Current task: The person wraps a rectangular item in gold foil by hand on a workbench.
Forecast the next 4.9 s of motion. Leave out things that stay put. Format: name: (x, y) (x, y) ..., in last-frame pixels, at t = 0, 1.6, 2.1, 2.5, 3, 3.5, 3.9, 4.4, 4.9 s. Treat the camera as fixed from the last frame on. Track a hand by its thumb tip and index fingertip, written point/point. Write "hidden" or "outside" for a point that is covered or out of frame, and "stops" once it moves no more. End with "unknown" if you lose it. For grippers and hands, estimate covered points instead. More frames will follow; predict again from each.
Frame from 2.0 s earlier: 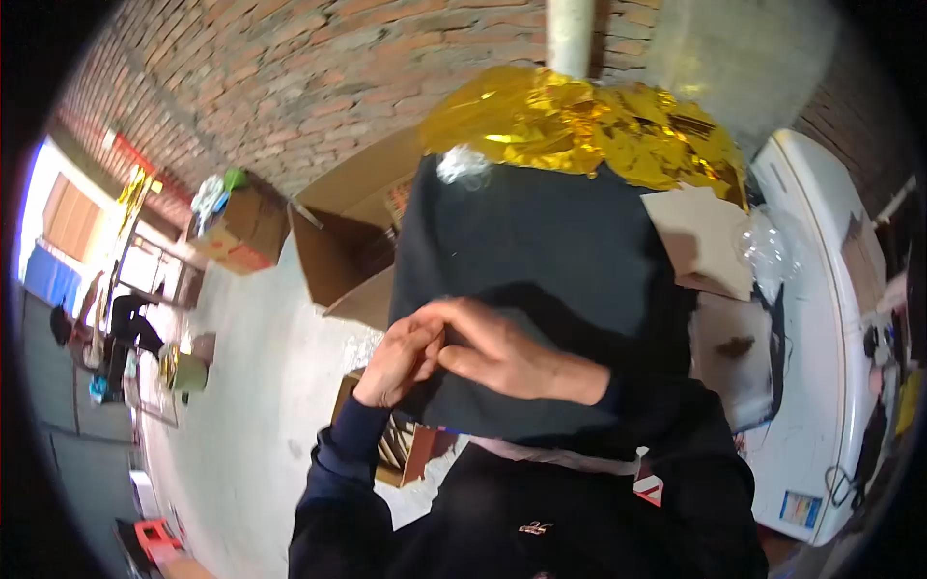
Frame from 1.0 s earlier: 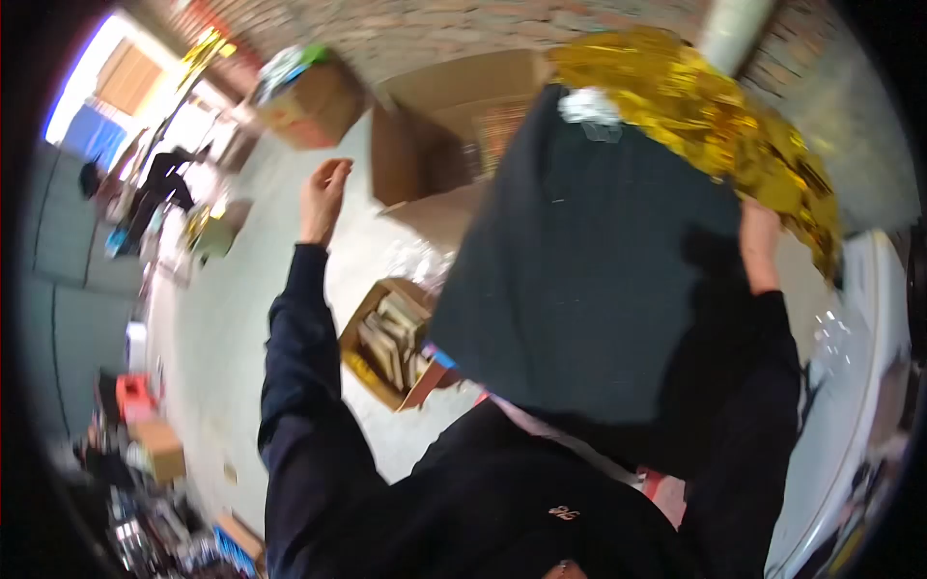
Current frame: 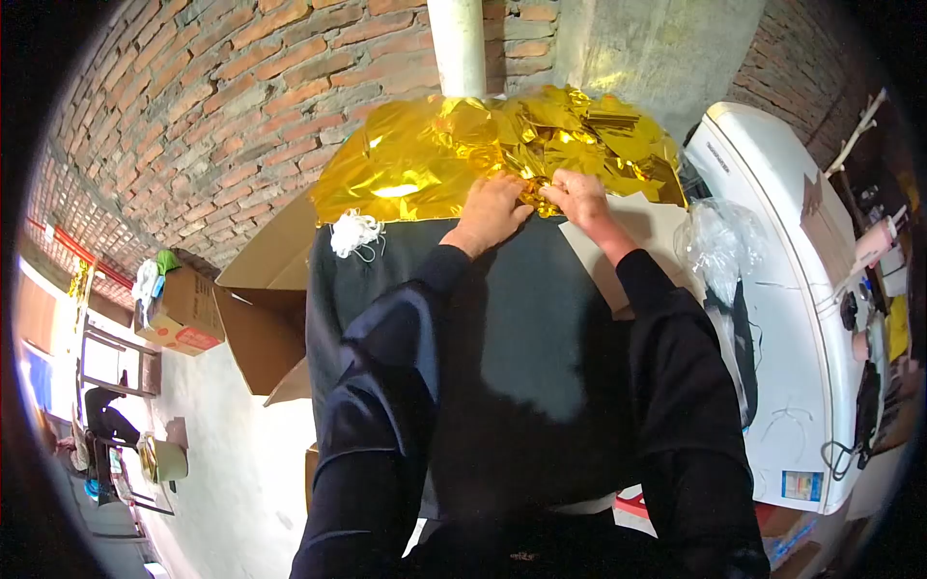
gold foil letter balloon: hidden hidden (515, 233) (485, 373) (461, 381) (457, 380) (466, 375) stops

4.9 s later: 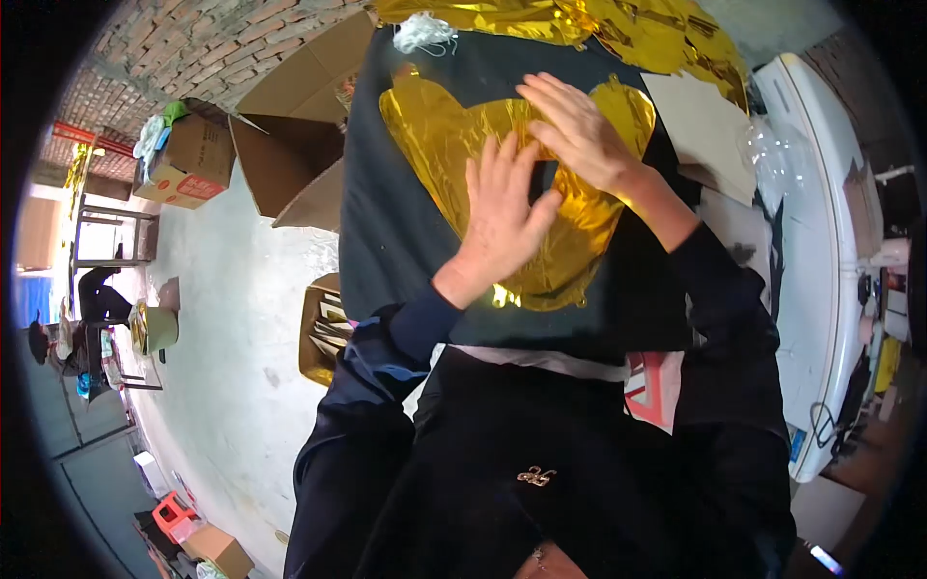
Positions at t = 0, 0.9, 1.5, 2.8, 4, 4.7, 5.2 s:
left hand: (556, 201)/(534, 147) (551, 211)/(543, 156) (466, 46)/(447, 14) (503, 20)/(494, 20) (505, 18)/(496, 20) (515, 18)/(505, 21) (508, 22)/(503, 19)
right hand: (532, 135)/(524, 96) (562, 67)/(561, 50) (545, 44)/(540, 40) outside (553, 34)/(566, 34) (557, 10)/(566, 12) (541, 10)/(554, 14)

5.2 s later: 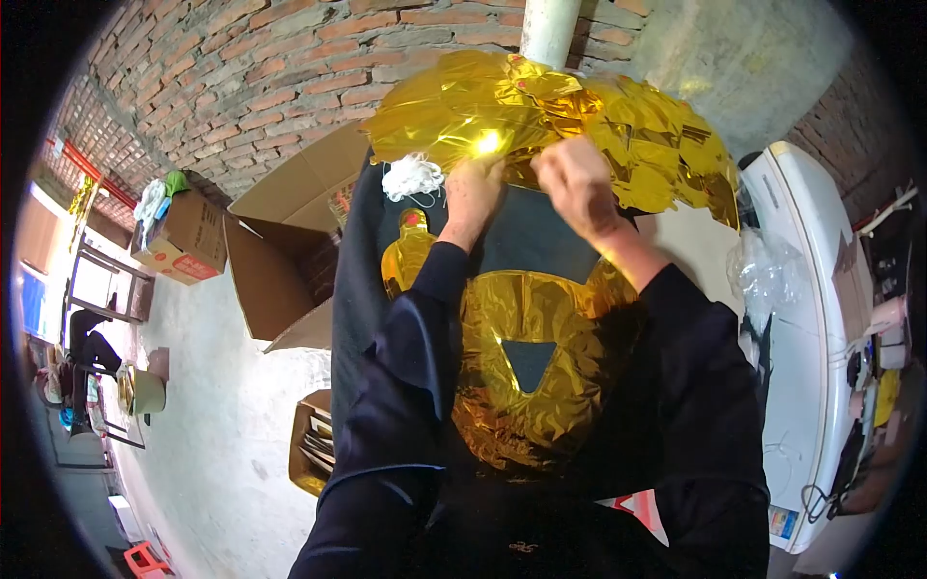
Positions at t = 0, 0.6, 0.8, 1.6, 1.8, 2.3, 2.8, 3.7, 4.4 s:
gold foil letter balloon: hidden (460, 125) (460, 123) (343, 65) (240, 100) (209, 93) (588, 289) (542, 351) (546, 349)
left hand: (502, 163)/(496, 157) (494, 156)/(494, 150) (503, 155)/(502, 149) (279, 30)/(275, 26) (167, 84)/(164, 82) (179, 47)/(193, 42) (460, 405)/(491, 342) (493, 422)/(519, 415) (491, 400)/(504, 391)
right hand: (536, 166)/(550, 170) (516, 170)/(515, 157) (517, 169)/(521, 160) (512, 168)/(511, 137) (511, 169)/(511, 137) (499, 149)/(510, 114) (565, 214)/(490, 229) (594, 233)/(582, 228) (648, 312)/(653, 251)

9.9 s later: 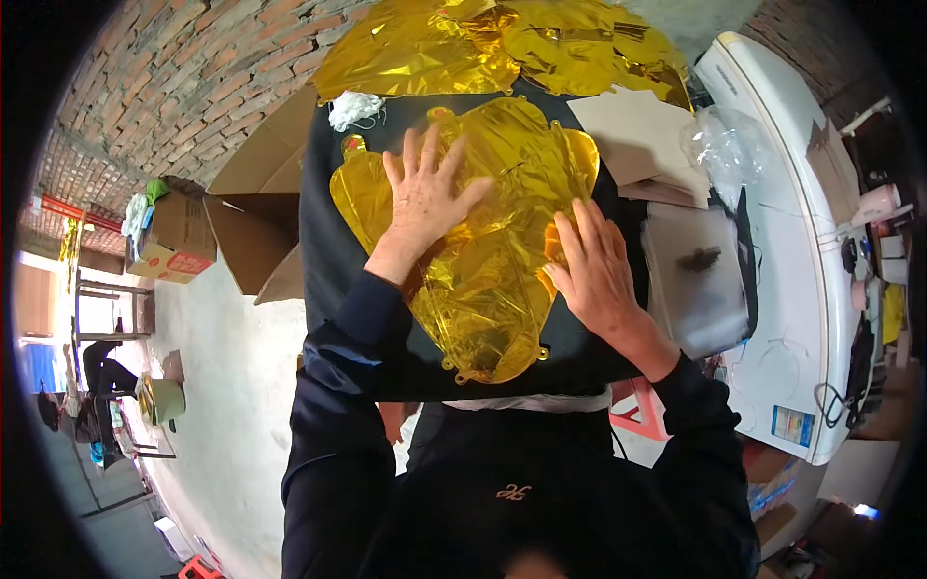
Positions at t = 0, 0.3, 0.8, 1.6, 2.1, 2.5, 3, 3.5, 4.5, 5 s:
crumpled clear plastic wrap: (726, 148) (726, 148) (726, 148) (726, 148) (738, 136) (727, 129) (678, 115) (684, 121) stops
stack of cardboard sheets: (643, 146) (643, 146) (667, 144) (679, 154) stops
right hand: (550, 269)/(563, 216) (542, 233)/(553, 188) (584, 140)/(597, 121) (614, 143)/(616, 130) (710, 138)/(753, 127) (744, 148)/(748, 135) (679, 151)/(695, 119) (582, 254)/(577, 241) (718, 215)/(730, 214) (717, 214)/(729, 221)

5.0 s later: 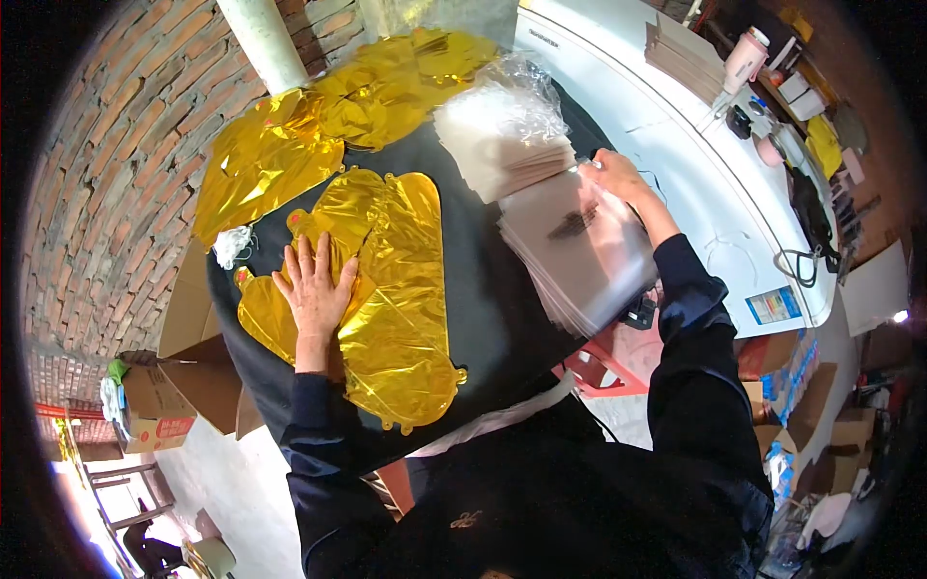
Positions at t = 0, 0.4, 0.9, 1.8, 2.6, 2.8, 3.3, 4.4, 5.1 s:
crumpled clear plastic wrap: (507, 104) (507, 104) (507, 104) (493, 96) (582, 128) (587, 122) stops
right hand: (579, 168)/(596, 167) (586, 165)/(601, 170) (594, 163)/(606, 161) (518, 133)/(531, 106) (607, 155)/(605, 144) (598, 157)/(600, 137) (596, 174)/(634, 127) (433, 421)/(391, 390) (433, 260)/(425, 224)

